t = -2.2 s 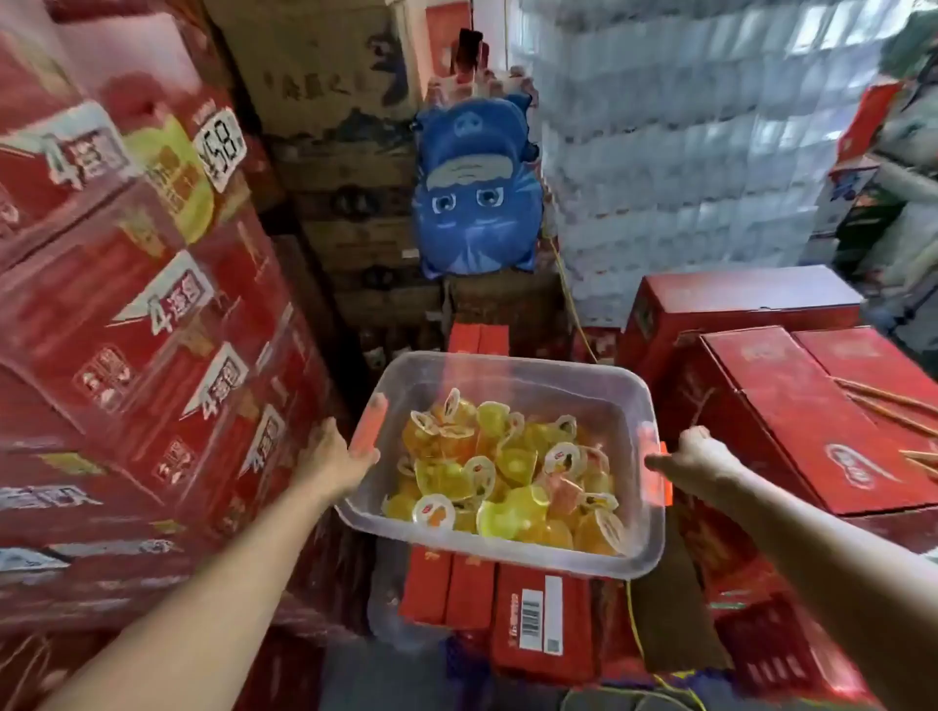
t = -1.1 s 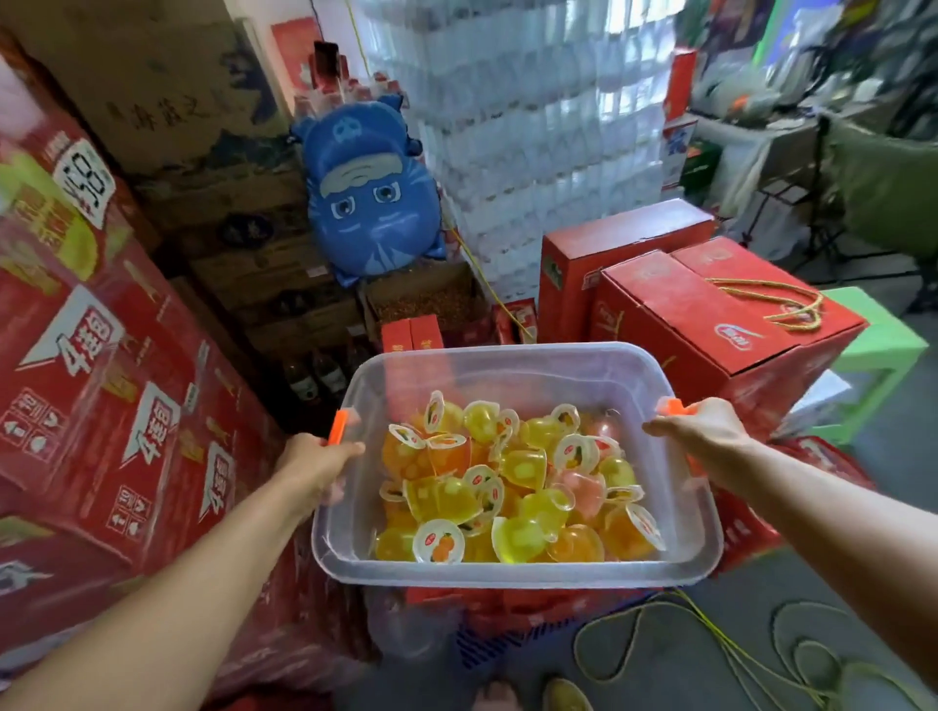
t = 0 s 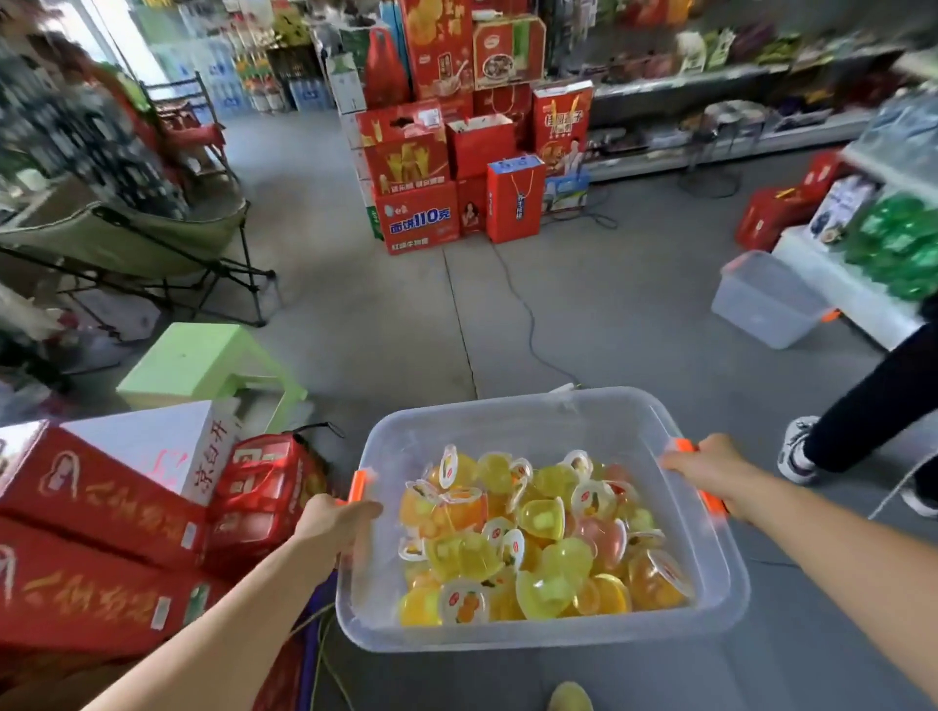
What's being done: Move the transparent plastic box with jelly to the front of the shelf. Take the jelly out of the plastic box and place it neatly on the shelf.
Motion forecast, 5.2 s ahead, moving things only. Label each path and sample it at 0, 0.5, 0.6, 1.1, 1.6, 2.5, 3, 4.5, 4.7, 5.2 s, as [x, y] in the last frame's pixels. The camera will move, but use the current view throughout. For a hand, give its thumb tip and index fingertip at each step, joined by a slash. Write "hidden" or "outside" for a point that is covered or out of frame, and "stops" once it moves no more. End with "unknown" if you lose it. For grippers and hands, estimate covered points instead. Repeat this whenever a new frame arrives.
transparent plastic box with orange handles: [536, 519] [536, 354] [525, 323] [509, 205] [550, 130] [673, 72] [717, 56] [747, 75] stops
left hand: [381, 507]/[368, 525] [426, 329]/[415, 339] [420, 299]/[410, 307] [437, 179]/[427, 182] [498, 107]/[489, 110] [631, 52]/[621, 60] [679, 38]/[669, 49] [712, 74]/[710, 77] [712, 74]/[708, 79] [734, 79]/[736, 75]
right hand: [659, 465]/[684, 472] [634, 321]/[649, 324] [615, 294]/[632, 297] [582, 193]/[592, 195] [613, 122]/[616, 125] [726, 62]/[727, 66] [767, 46]/[767, 44] [776, 64]/[777, 68] [776, 64]/[777, 68] [757, 76]/[746, 75]

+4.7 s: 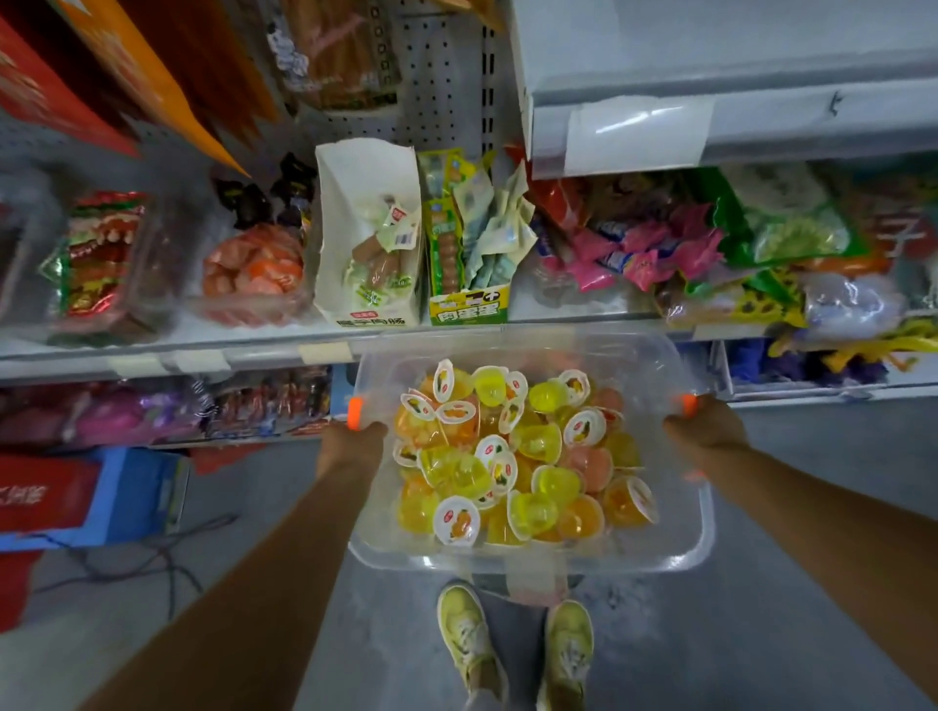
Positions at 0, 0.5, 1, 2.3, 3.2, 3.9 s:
transparent plastic box with orange handles: [529, 452] [596, 521] stops
left hand: [382, 426]/[371, 434] [450, 487]/[488, 439] [460, 466]/[489, 448] unknown
right hand: [674, 420]/[680, 420] [556, 481]/[536, 433] [530, 443]/[536, 402] unknown

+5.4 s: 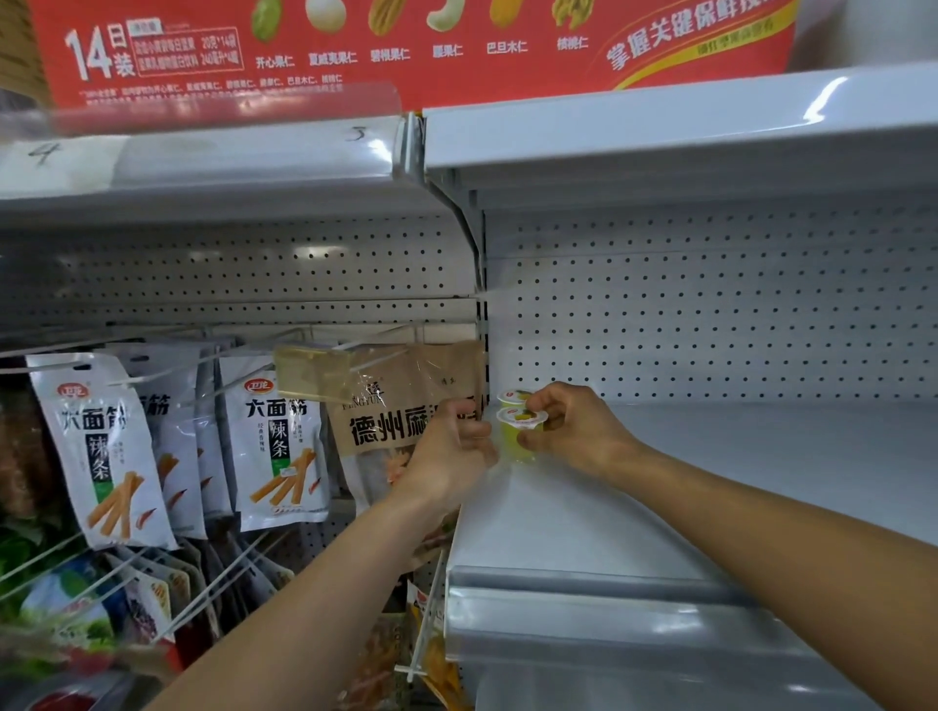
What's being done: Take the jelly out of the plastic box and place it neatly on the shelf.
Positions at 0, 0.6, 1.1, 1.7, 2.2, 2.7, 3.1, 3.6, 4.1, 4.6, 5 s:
yellow-green jelly cup: hidden hidden hidden outside outside outside outside outside outside [593, 470] [549, 463]
yellow-green jelly cup: hidden hidden hidden hidden hidden hidden outside outside outside [460, 503] [465, 488]
left hand: [489, 454]/[475, 411] [468, 462]/[460, 439] outside outside outside outside outside outside outside/[368, 690] [504, 494]/[460, 453] [502, 484]/[475, 443]
right hand: [516, 442]/[525, 411] [552, 456]/[553, 414] outside outside outside outside outside outside outside [569, 490]/[581, 464] [536, 490]/[546, 462]

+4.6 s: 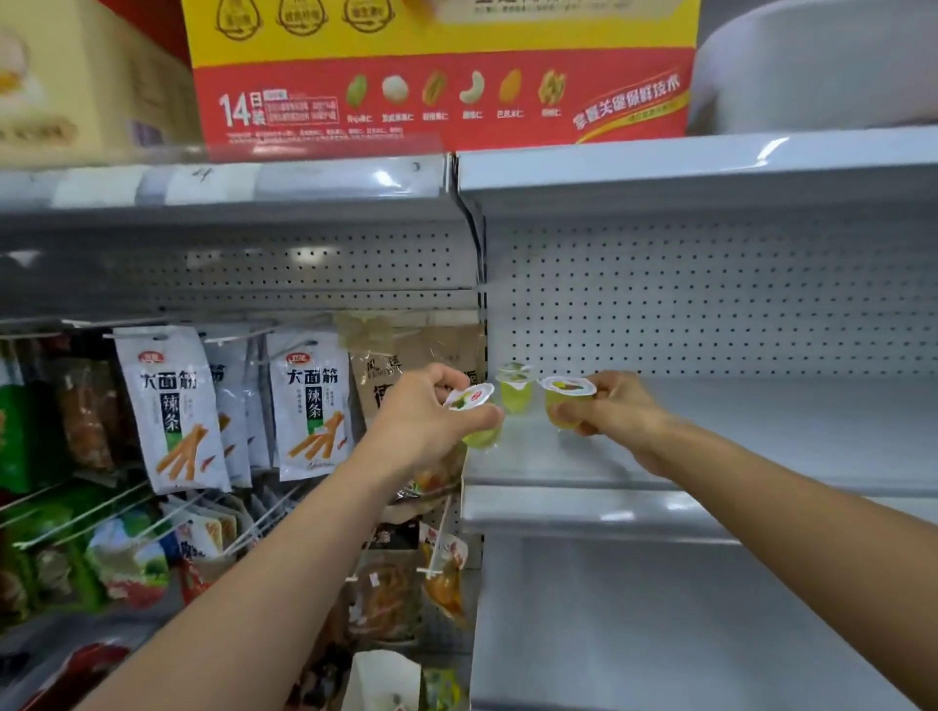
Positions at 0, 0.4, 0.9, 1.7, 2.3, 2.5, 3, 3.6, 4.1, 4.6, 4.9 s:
yellow-green jelly cup: [567, 402] [537, 404] [521, 408] stops
yellow-green jelly cup: [475, 415] [476, 413] [484, 411] [528, 426] [518, 430] stops
left hand: [505, 405]/[474, 384] [503, 407]/[483, 384] [511, 404]/[490, 382] [529, 389]/[512, 395] [461, 433]/[459, 428] [450, 502]/[448, 496] outside outside outside outside outside
right hand: [550, 418]/[559, 401] [526, 425]/[534, 405] [511, 425]/[512, 407] [516, 455]/[512, 424] [532, 454]/[549, 425] [568, 494]/[567, 459] outside outside outside outside outside

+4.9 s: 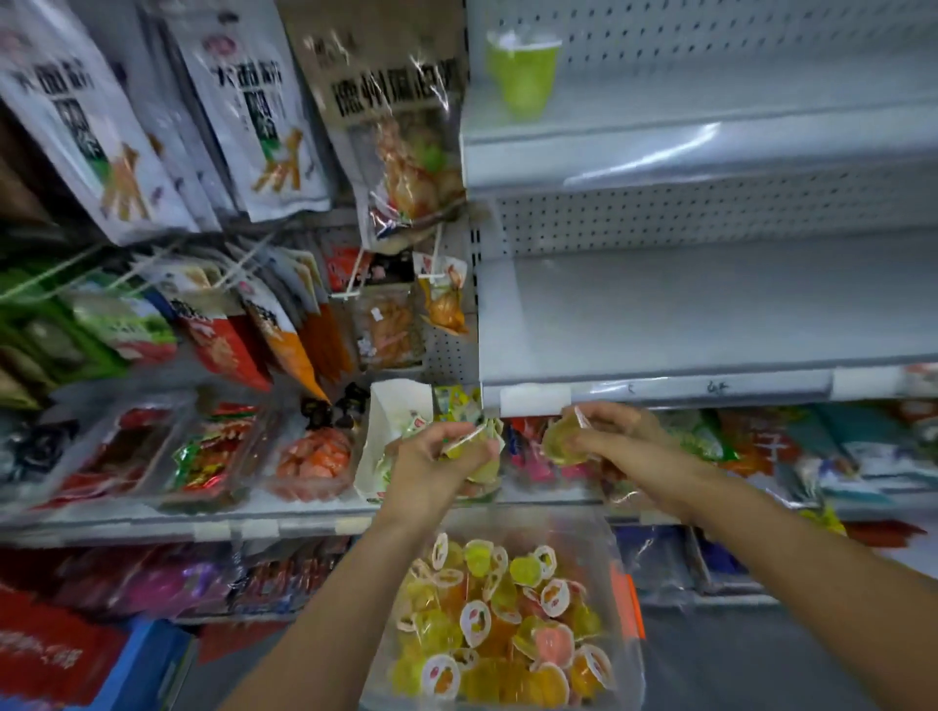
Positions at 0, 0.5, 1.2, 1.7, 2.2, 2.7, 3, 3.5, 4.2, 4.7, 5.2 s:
yellow-green jelly cup: [566, 438] [676, 131] [612, 53] [579, 43] stops
yellow-green jelly cup: [473, 452] [542, 167] outside outside outside outside [595, 53] [575, 59] stops
left hand: [496, 443]/[481, 431] [592, 135]/[568, 120] outside outside outside outside outside outside [443, 168]/[426, 146] [433, 527]/[420, 522] [475, 674]/[436, 645]
right hand: [561, 447]/[558, 421] [676, 130]/[662, 97] [602, 66]/[609, 44] [572, 58]/[579, 42] outside [606, 0]/outside [585, 85]/[591, 70] [570, 89]/[573, 71] [605, 135]/[592, 98] [505, 516]/[500, 506] [538, 650]/[513, 599]

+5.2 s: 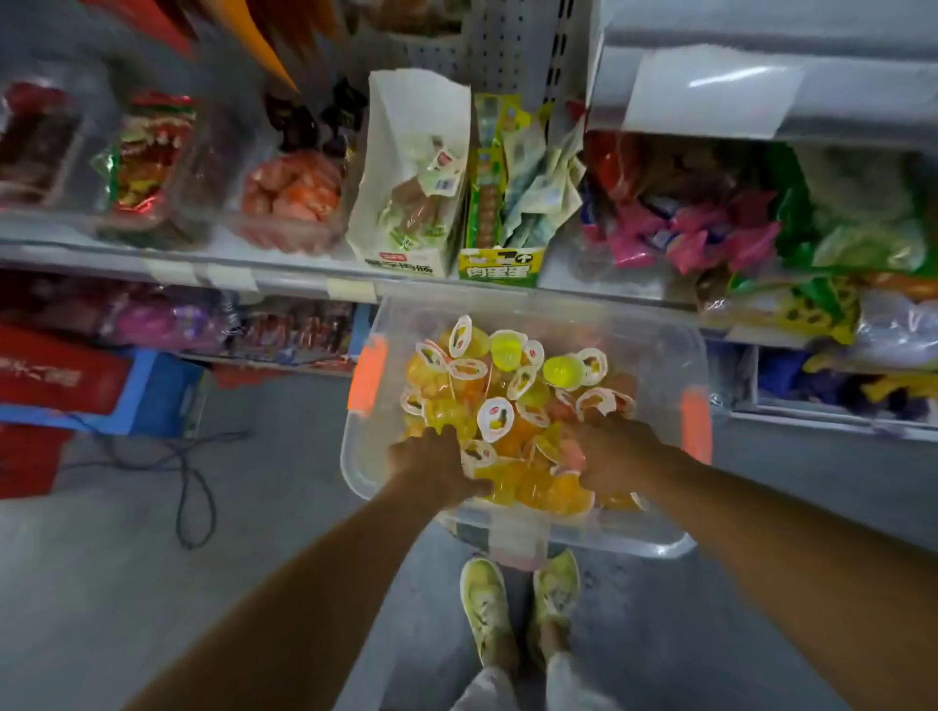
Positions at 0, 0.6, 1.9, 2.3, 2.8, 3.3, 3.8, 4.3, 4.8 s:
pink jelly cup: [573, 454] [591, 437] hidden hidden hidden hidden hidden hidden hidden
left hand: [493, 481]/[448, 441] [480, 442]/[448, 421] unknown
right hand: [573, 468]/[550, 408] [568, 434]/[583, 409] unknown

